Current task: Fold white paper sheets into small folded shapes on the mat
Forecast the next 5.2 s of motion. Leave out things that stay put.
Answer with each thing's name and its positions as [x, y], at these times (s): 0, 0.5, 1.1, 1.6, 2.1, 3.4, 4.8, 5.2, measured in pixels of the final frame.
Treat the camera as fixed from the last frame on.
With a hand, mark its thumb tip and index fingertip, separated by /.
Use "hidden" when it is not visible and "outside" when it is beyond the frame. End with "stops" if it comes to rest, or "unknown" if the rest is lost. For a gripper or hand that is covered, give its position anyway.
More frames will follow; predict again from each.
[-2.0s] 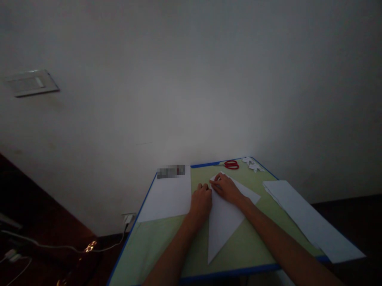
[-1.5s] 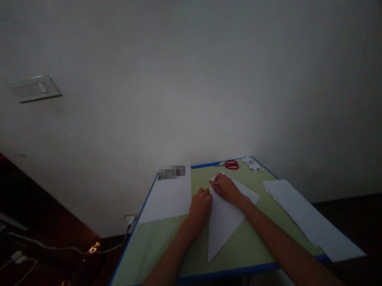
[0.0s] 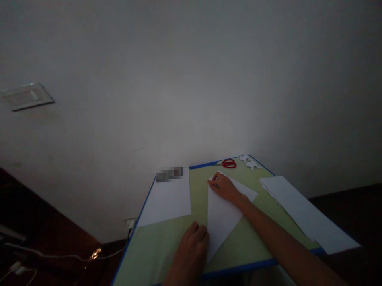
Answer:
folded white paper sheet: [224, 211] [225, 212] [224, 212] [224, 211] [223, 211] [214, 203] [201, 173] [201, 173]
left hand: [204, 241]/[208, 245] [206, 268]/[208, 263] [185, 252]/[195, 247] [205, 183]/[208, 180] [209, 188]/[210, 181] [200, 181]/[199, 181] [186, 169]/[183, 169] [186, 170]/[184, 170]
right hand: [210, 184]/[208, 183] [210, 184]/[208, 183] [211, 183]/[208, 182] [216, 178]/[212, 175] [216, 183]/[221, 172] [216, 179]/[218, 163] [212, 174]/[213, 171] [212, 174]/[213, 171]

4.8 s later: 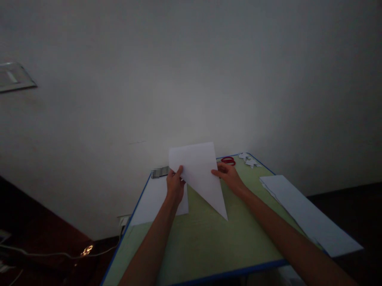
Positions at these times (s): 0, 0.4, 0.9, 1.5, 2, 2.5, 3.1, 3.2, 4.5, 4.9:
folded white paper sheet: [200, 170] [200, 170] [205, 177] [198, 177] [195, 181] [194, 182] [197, 182] stops
left hand: [184, 166]/[181, 166] [184, 167]/[181, 166] [189, 173]/[186, 170] [188, 175]/[187, 174] [188, 177]/[184, 171] [187, 173]/[189, 175] stops
right hand: [212, 172]/[212, 169] [212, 172]/[212, 169] [217, 163]/[217, 155] [207, 176]/[206, 175] [204, 186]/[198, 183] [198, 195]/[191, 189] [203, 193]/[196, 190] [203, 192]/[197, 190] [209, 189]/[204, 188] [211, 189]/[207, 192]

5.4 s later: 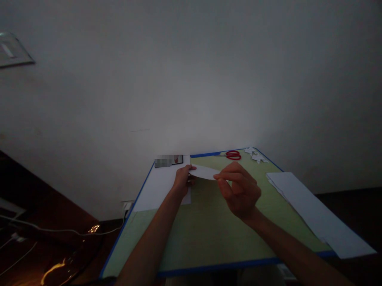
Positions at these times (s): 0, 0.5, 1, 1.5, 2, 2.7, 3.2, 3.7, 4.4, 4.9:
folded white paper sheet: [205, 172] [205, 173] [207, 174] [208, 181] [217, 188] [219, 192] [216, 186] [202, 132] [193, 94] [193, 99]
left hand: [194, 165]/[194, 168] [195, 167]/[194, 168] [196, 167]/[194, 168] [199, 170]/[198, 167] [210, 172]/[199, 156] [204, 164]/[204, 166] [196, 156]/[199, 162] [187, 97]/[188, 116] [165, 71]/[187, 56] [172, 72]/[179, 77]
right hand: [219, 179]/[216, 179] [218, 178]/[217, 181] [220, 179]/[218, 185] [221, 183]/[205, 175] [217, 163]/[225, 147] [219, 165]/[212, 159] [208, 170]/[207, 158] [214, 103]/[206, 95] [205, 108]/[193, 61] [219, 107]/[206, 63]

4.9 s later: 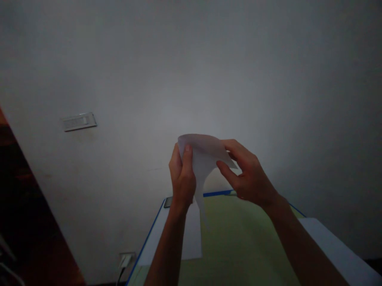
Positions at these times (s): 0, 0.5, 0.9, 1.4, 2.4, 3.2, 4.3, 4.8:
folded white paper sheet: [203, 159] [199, 159] [214, 155] [222, 177] [234, 264] [228, 270] [221, 211] [235, 179]
left hand: [190, 145]/[194, 144] [168, 142]/[166, 133] [177, 148]/[157, 137] [211, 166]/[205, 160] [218, 233]/[212, 213] [219, 230]/[216, 219] [209, 188]/[225, 196] [225, 161]/[238, 172]
right hand: [221, 163]/[209, 143] [225, 161]/[223, 153] [236, 147]/[232, 144] [232, 157]/[228, 157] [236, 229]/[230, 230] [238, 235]/[235, 239] [239, 193]/[238, 195] [246, 158]/[242, 160]

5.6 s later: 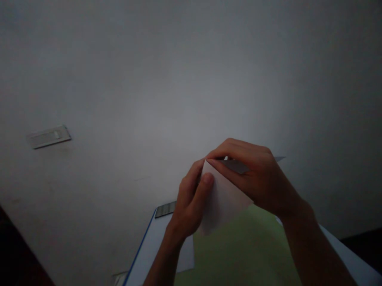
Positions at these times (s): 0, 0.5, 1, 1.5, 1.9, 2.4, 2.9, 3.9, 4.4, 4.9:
folded white paper sheet: [223, 197] [219, 205] [216, 197] [209, 206] [214, 201] [213, 202] [213, 198] [216, 199] [215, 201] [210, 209]
left hand: [211, 174]/[215, 159] [200, 172]/[213, 162] [204, 173]/[212, 165] [191, 175]/[201, 165] [196, 175]/[200, 165] [193, 169]/[200, 169] [197, 170]/[202, 167] [201, 170]/[204, 169] [202, 171]/[205, 168] [199, 169]/[206, 168]
right hand: [212, 162]/[207, 166] [209, 164]/[205, 169] [210, 171]/[202, 174] [209, 171]/[201, 170] [208, 169]/[205, 170] [208, 171]/[202, 172] [209, 169]/[203, 172] [214, 171]/[200, 171] [216, 169]/[201, 155] [216, 169]/[201, 154]

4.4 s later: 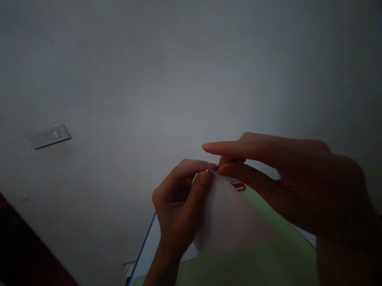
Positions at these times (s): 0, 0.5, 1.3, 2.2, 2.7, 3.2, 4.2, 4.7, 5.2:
folded white paper sheet: [228, 220] [222, 232] [224, 224] [228, 226] [227, 224] [227, 229] [239, 233] [230, 212] [242, 212]
left hand: [208, 173]/[212, 170] [204, 172]/[213, 170] [210, 174]/[216, 170] [213, 176]/[215, 173] [214, 176]/[216, 174] [210, 176]/[213, 171] [218, 180]/[218, 177] [217, 176]/[221, 175] [214, 178]/[222, 176]
right hand: [228, 173]/[207, 153] [228, 172]/[207, 153] [230, 173]/[209, 152] [231, 177]/[210, 156] [231, 174]/[207, 162] [230, 174]/[208, 158] [235, 177]/[214, 161] [235, 182]/[216, 180] [237, 177]/[226, 179]

